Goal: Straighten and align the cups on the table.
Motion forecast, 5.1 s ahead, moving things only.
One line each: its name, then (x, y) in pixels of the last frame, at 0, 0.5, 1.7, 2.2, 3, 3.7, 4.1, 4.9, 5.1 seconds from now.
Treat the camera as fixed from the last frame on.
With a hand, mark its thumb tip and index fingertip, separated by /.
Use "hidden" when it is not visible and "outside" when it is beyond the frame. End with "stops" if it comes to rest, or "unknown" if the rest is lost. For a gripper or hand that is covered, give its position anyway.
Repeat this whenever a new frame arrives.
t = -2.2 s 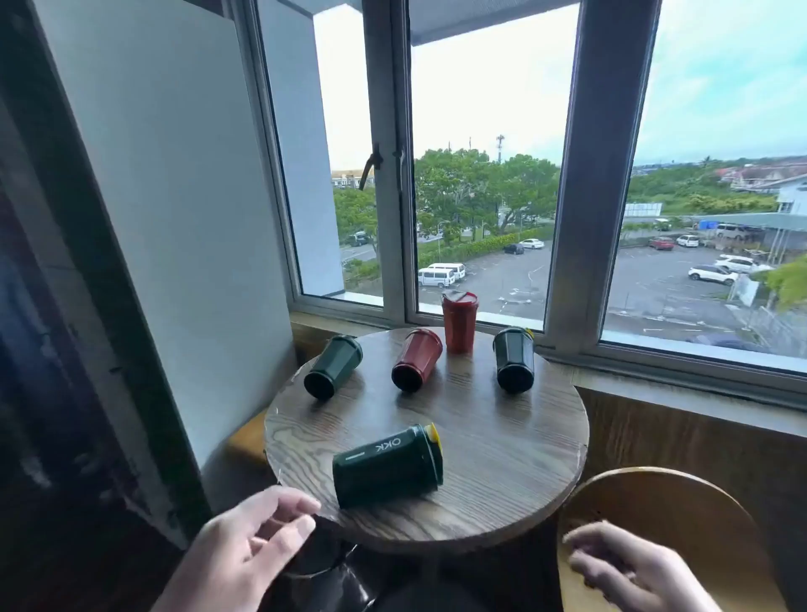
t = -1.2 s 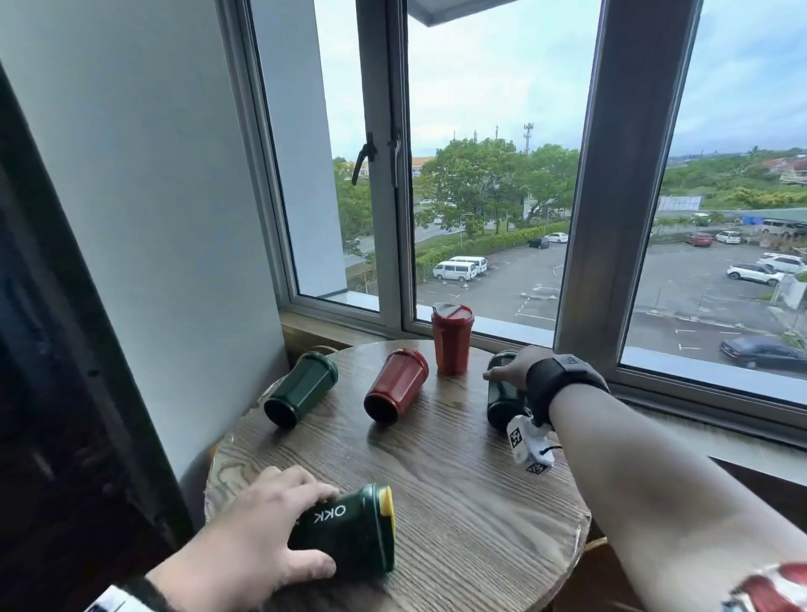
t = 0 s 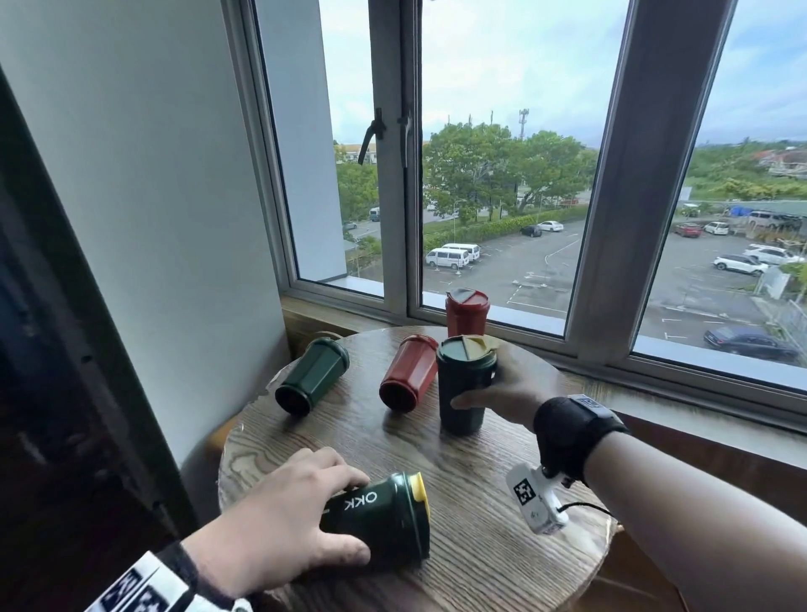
green cup with yellow lid flap: (373, 522) (376, 522) (406, 401) stops
green cup with yellow lid flap: (313, 375) (313, 375) (313, 375) (313, 375) (321, 369) (338, 373) stops
left hand: (377, 551)/(380, 471) (381, 570)/(381, 464) (413, 430)/(395, 384) (362, 405)/(356, 362) (340, 373)/(316, 369) (356, 403)/(336, 362) (357, 392)/(319, 338) (347, 357)/(332, 324) (349, 355)/(333, 322)
right hand: (458, 403)/(477, 361) (455, 411)/(476, 362) (455, 417)/(471, 364) (466, 422)/(466, 374) (462, 420)/(467, 381) (486, 408)/(492, 374) (520, 371)/(512, 355) (457, 313)/(462, 290) (460, 315)/(464, 295)

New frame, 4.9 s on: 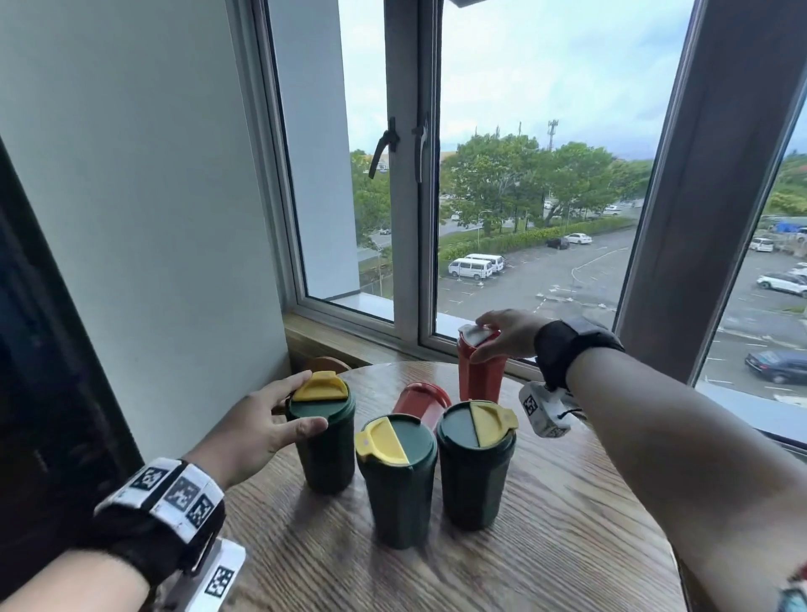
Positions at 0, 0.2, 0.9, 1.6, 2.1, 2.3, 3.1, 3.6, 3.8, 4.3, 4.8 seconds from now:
green cup with yellow lid flap: (324, 433) (324, 434) (311, 445) (257, 428) (239, 428) (248, 432) (283, 469) (296, 473) (290, 479) (287, 473) (265, 466)
red cup with white lid flap: (480, 365) (484, 367) (502, 388) stops
red cup with white lid flap: (421, 403) (421, 403) (421, 403) (412, 409) (400, 402) (417, 399) (528, 383) (545, 452) (501, 505) (464, 556) (465, 550)
left hand: (324, 426)/(316, 372) (329, 421)/(318, 371) (322, 427)/(314, 374) (320, 421)/(313, 368) (317, 424)/(311, 369) (316, 425)/(310, 370) (320, 426)/(315, 373) (323, 424)/(314, 376) (321, 430)/(315, 377) (324, 427)/(314, 374) (344, 414)/(336, 355)
right hand: (471, 360)/(478, 329) (474, 363)/(481, 335) (485, 368)/(496, 333) (444, 414)/(385, 393) (436, 394)/(411, 374) unknown

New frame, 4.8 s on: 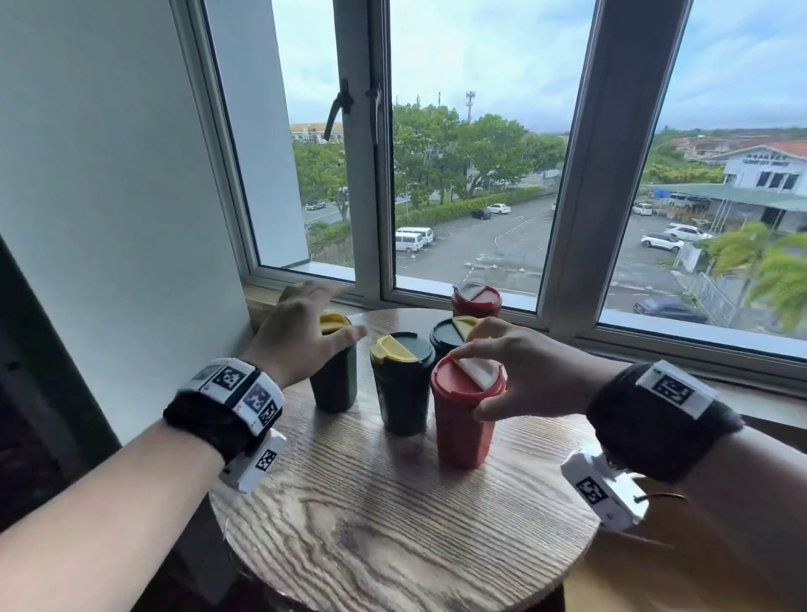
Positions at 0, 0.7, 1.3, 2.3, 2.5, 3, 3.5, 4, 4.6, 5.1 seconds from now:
green cup with yellow lid flap: (403, 384) (395, 387) (385, 395) (390, 395) (389, 393) (391, 393) (399, 384) (400, 383) (398, 373) (398, 373)
red cup with white lid flap: (467, 410) (459, 412) (449, 421) stops
left hand: (363, 327)/(344, 285) (414, 374)/(391, 319) (399, 386)/(387, 337) (396, 385)/(393, 331) (400, 378)/(383, 328) (399, 379)/(379, 330) (406, 371)/(386, 325) (404, 355)/(384, 325) (336, 334)/(329, 311) (336, 336)/(328, 309)
right hand: (475, 418)/(446, 358) (460, 418)/(461, 353) (441, 428)/(463, 383) (441, 407)/(457, 356) (470, 319)/(478, 315) (468, 327)/(467, 336) (464, 329)/(463, 340) (464, 321)/(470, 340) (480, 291)/(472, 273) (451, 301)/(448, 286)

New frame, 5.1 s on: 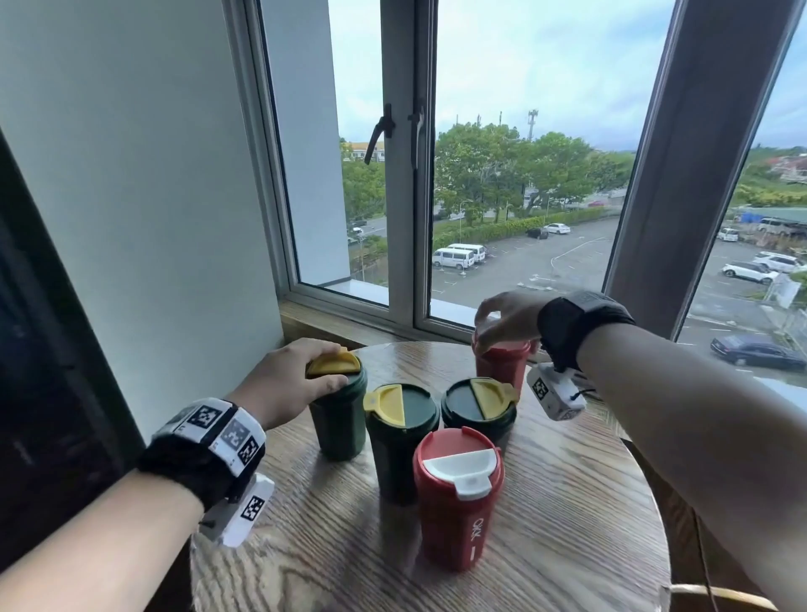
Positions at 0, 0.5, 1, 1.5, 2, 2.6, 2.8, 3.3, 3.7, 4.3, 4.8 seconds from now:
green cup with yellow lid flap: (338, 405) (337, 406) (336, 407) (337, 407) (333, 419) (327, 453) (329, 463) (356, 515) (372, 524) (368, 523) (365, 523)
red cup with white lid flap: (502, 358) (428, 362) (423, 374) stops
red cup with white lid flap: (456, 497) (456, 497) (456, 497) (456, 497) (456, 497) (456, 497) (456, 497) (456, 497) (456, 497) (457, 503) (491, 511)
left hand: (343, 380)/(341, 347) (346, 379)/(341, 347) (346, 377)/(341, 346) (346, 379)/(341, 345) (341, 380)/(341, 352) (329, 449)/(320, 384) (327, 464)/(324, 392) (361, 519)/(343, 429) (388, 528)/(349, 441) (388, 394)/(369, 371) (394, 506)/(358, 431)
right hand: (478, 349)/(477, 330) (404, 343)/(425, 334) (394, 369)/(421, 354) (394, 368)/(426, 353) (462, 359)/(454, 340) (483, 434)/(460, 380) (479, 418)/(467, 373) (476, 442)/(473, 412) (498, 429)/(486, 400) (439, 521)/(467, 438) (518, 523)/(499, 464)

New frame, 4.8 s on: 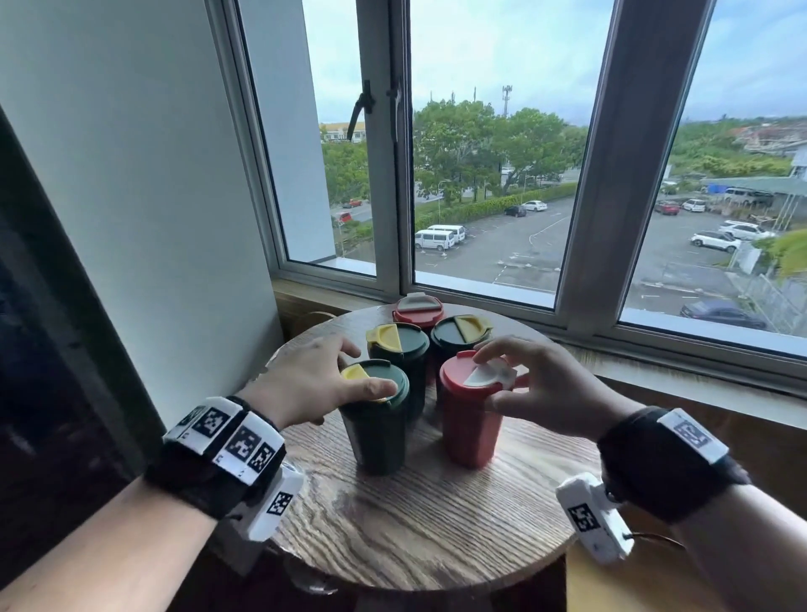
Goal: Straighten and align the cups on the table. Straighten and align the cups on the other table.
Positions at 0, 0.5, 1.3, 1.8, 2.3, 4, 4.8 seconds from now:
green cup with yellow lid flap: (376, 416) (391, 413) (410, 415) (405, 416) (405, 416) hidden hidden
left hand: (400, 388)/(364, 355) (403, 409)/(384, 351) (423, 405)/(401, 355) (414, 413)/(398, 370) unknown
right hand: (492, 405)/(477, 367) (485, 411)/(477, 372) (493, 410)/(482, 373) (526, 431)/(516, 358) unknown

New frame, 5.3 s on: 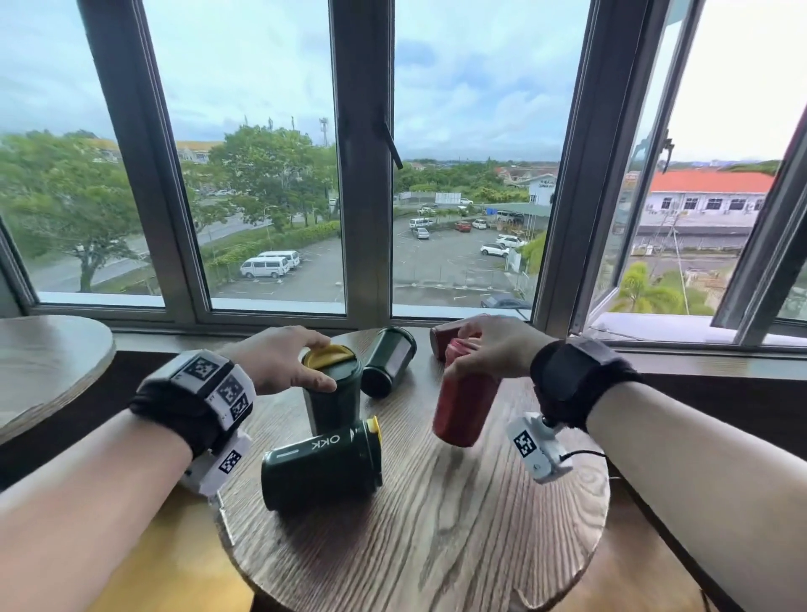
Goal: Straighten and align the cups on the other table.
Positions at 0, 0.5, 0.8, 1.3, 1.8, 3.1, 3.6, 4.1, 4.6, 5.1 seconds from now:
red cup with white lid flap: (467, 392) (445, 397) stops
red cup with white lid flap: (448, 338) (448, 338) (448, 338) (465, 338) (469, 339) (472, 363) stops
green cup with yellow lid flap: (388, 361) (388, 361) (388, 361) (388, 361) (388, 361) (388, 361) (386, 363) (385, 331) (385, 349) (387, 347)
left hand: (335, 387)/(329, 340) (336, 386)/(329, 339) (336, 390)/(331, 340) (354, 380)/(336, 340) (359, 380)/(338, 340) (337, 388)/(336, 341) stops
right hand: (447, 374)/(461, 351) (409, 379)/(428, 344) (478, 307)/(483, 323) (492, 349)/(468, 318) (482, 340)/(459, 304) (435, 334)/(385, 307) (425, 354)/(372, 332) (414, 324)/(373, 302) (408, 338)/(351, 325) (412, 338)/(353, 320)

